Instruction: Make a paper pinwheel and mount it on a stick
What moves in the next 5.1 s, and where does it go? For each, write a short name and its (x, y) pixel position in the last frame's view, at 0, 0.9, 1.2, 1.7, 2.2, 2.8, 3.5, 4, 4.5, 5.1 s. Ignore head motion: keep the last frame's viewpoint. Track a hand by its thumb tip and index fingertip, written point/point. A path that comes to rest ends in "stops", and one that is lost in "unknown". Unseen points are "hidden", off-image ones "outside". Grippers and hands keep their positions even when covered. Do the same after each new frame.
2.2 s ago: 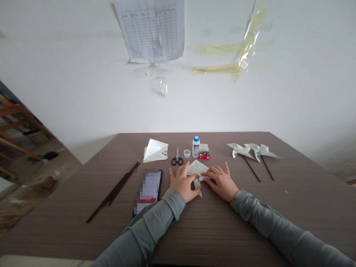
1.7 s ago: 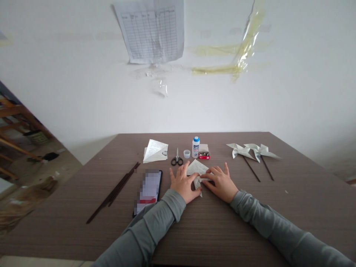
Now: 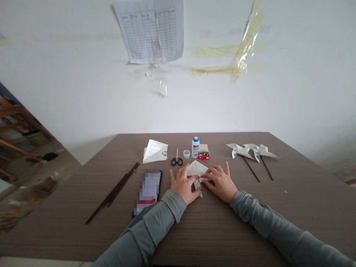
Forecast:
left hand: (197, 189)/(198, 178) (197, 191)/(199, 178) (197, 191)/(198, 178) (197, 191)/(198, 178) (197, 191)/(199, 178) (196, 190)/(199, 177) (198, 191)/(199, 176) (198, 190)/(198, 176) (193, 188)/(196, 170) (189, 186)/(193, 170)

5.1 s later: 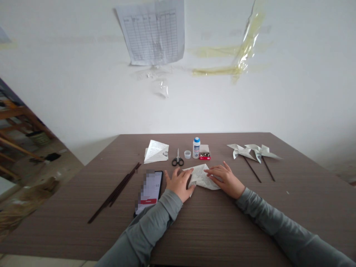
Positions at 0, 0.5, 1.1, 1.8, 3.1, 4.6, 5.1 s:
glue bottle with blue top: (196, 148) (196, 148) (196, 148) (196, 148) (196, 148) (215, 159) (208, 164)
left hand: (190, 186)/(194, 170) (188, 186)/(195, 170) (186, 183)/(192, 175) stops
right hand: (209, 175)/(201, 173) (214, 178)/(201, 175) (212, 177)/(203, 171) (211, 174)/(204, 169) (200, 154)/(190, 148) (207, 162)/(208, 161) (202, 168)/(206, 170)

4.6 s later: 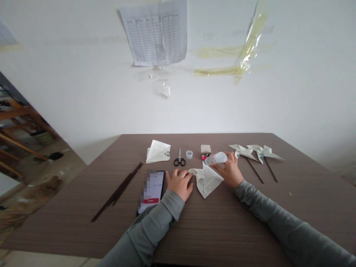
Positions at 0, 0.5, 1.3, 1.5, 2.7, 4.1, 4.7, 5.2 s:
glue bottle with blue top: (217, 159) (210, 165) (209, 165) (214, 160) (217, 156) (218, 158) (205, 146) (197, 148)
left hand: (189, 184)/(193, 175) (196, 183)/(196, 175) (196, 188)/(195, 176) (196, 188)/(195, 176) (196, 187)/(194, 176) (196, 188)/(195, 176) (194, 187)/(193, 176) (193, 187)/(193, 176)
right hand: (209, 162)/(210, 161) (204, 168)/(208, 170) (203, 169)/(208, 172) (207, 164)/(210, 166) (219, 160)/(209, 154) (214, 157)/(219, 155) (202, 147)/(207, 144) (195, 150)/(198, 146)

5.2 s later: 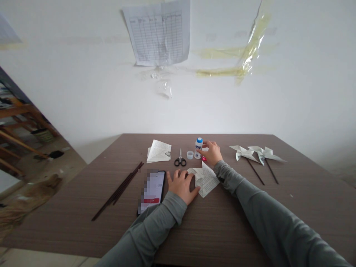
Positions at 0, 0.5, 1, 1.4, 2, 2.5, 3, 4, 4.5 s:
left hand: (194, 188)/(194, 177) (196, 188)/(194, 177) (195, 188)/(194, 177) (196, 188)/(194, 177) (196, 188)/(195, 176) (195, 187)/(195, 176) (196, 187)/(195, 175) (198, 188)/(200, 174) (198, 188)/(202, 176)
right hand: (196, 150)/(199, 146) (198, 151)/(199, 146) (204, 152)/(205, 147) (207, 175)/(204, 174) (207, 189)/(205, 185) (211, 184)/(203, 183) (210, 180)/(207, 183) (208, 176)/(207, 179) (208, 176)/(208, 181)

